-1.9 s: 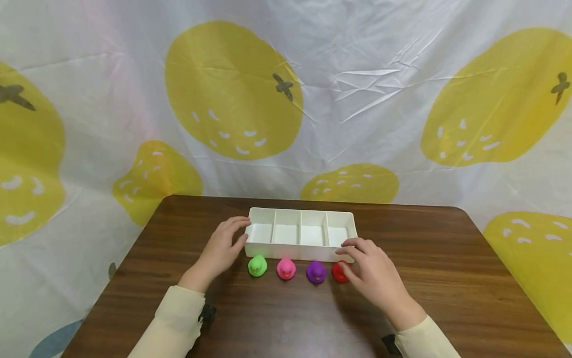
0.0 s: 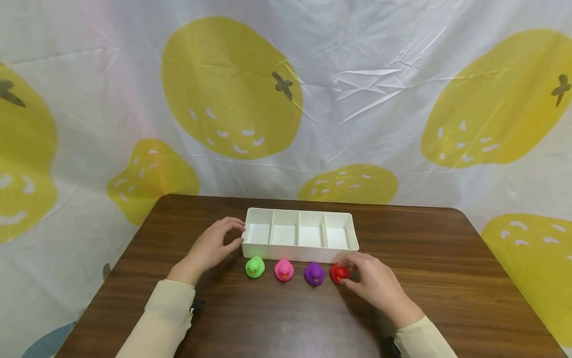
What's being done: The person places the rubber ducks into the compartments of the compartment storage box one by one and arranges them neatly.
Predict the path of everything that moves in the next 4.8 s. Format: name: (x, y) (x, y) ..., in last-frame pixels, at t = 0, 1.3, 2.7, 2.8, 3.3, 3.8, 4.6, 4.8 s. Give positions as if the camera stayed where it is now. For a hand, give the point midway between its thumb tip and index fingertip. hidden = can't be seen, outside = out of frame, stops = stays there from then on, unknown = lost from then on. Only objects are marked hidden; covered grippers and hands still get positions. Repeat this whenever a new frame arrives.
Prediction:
red rubber duck: (340, 272) (334, 269) (307, 246) (304, 245) (295, 239) (288, 234) (275, 230) (272, 228)
right hand: (338, 268) (335, 265) (308, 244) (306, 243) (297, 237) (291, 233) (279, 228) (275, 227)

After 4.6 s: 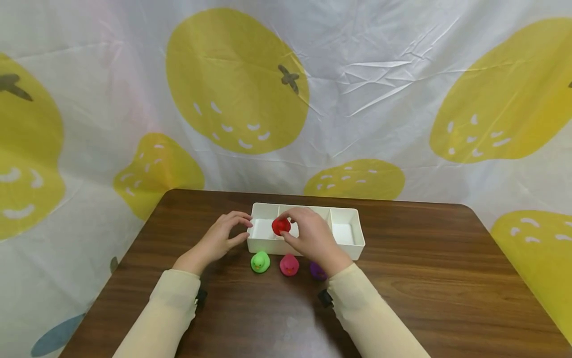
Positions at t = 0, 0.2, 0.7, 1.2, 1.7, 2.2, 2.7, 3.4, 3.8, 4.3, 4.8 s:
red rubber duck: (281, 226) (277, 224) (270, 222) (267, 225) (266, 229) stops
right hand: (284, 224) (281, 223) (274, 221) (271, 223) (269, 224) (269, 226) (267, 224) (285, 227) (297, 234) (307, 239) (315, 245)

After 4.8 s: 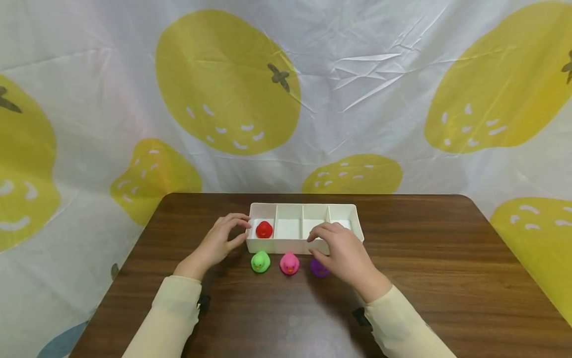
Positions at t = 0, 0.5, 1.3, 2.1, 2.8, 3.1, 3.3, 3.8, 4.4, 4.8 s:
purple rubber duck: (319, 267) (319, 267) (319, 267) (319, 266) (320, 265) (319, 263) (318, 262) (317, 256) (315, 249) (311, 242)
right hand: (312, 242) (318, 250) (321, 259) (321, 263) (322, 260) (320, 258) (319, 257) (318, 252) (317, 246) (313, 239)

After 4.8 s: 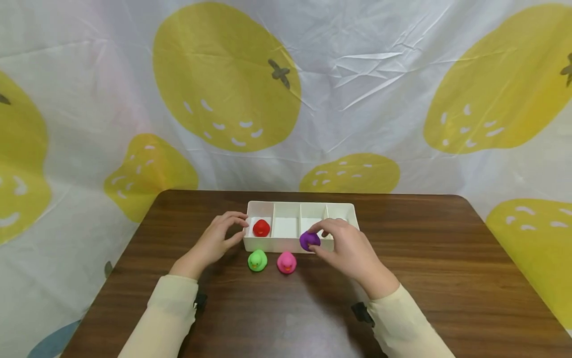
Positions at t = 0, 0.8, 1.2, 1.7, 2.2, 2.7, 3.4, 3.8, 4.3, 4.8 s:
purple rubber duck: (309, 241) (303, 234) (301, 232) (298, 228) (293, 225) (288, 225) stops
right hand: (311, 238) (304, 230) (302, 229) (299, 226) (294, 224) (291, 222) stops

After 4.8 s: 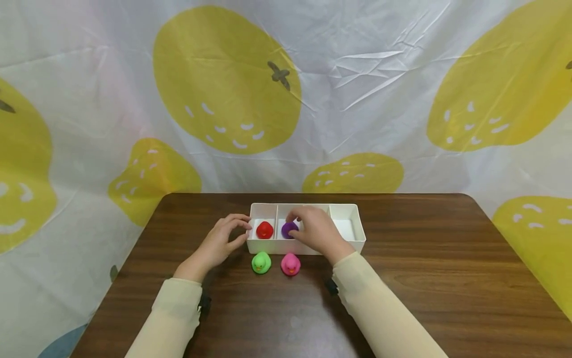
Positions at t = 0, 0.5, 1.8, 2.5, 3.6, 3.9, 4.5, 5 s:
right hand: (292, 224) (300, 224) (302, 248) (296, 260) stops

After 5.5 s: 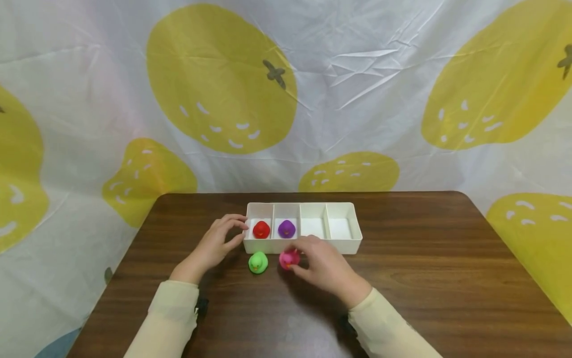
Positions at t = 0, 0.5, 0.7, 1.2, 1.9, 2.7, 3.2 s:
pink rubber duck: (289, 259) (291, 250) (296, 245) (303, 235) (313, 224) stops
right hand: (291, 256) (294, 247) (298, 241) (303, 233) (313, 222) stops

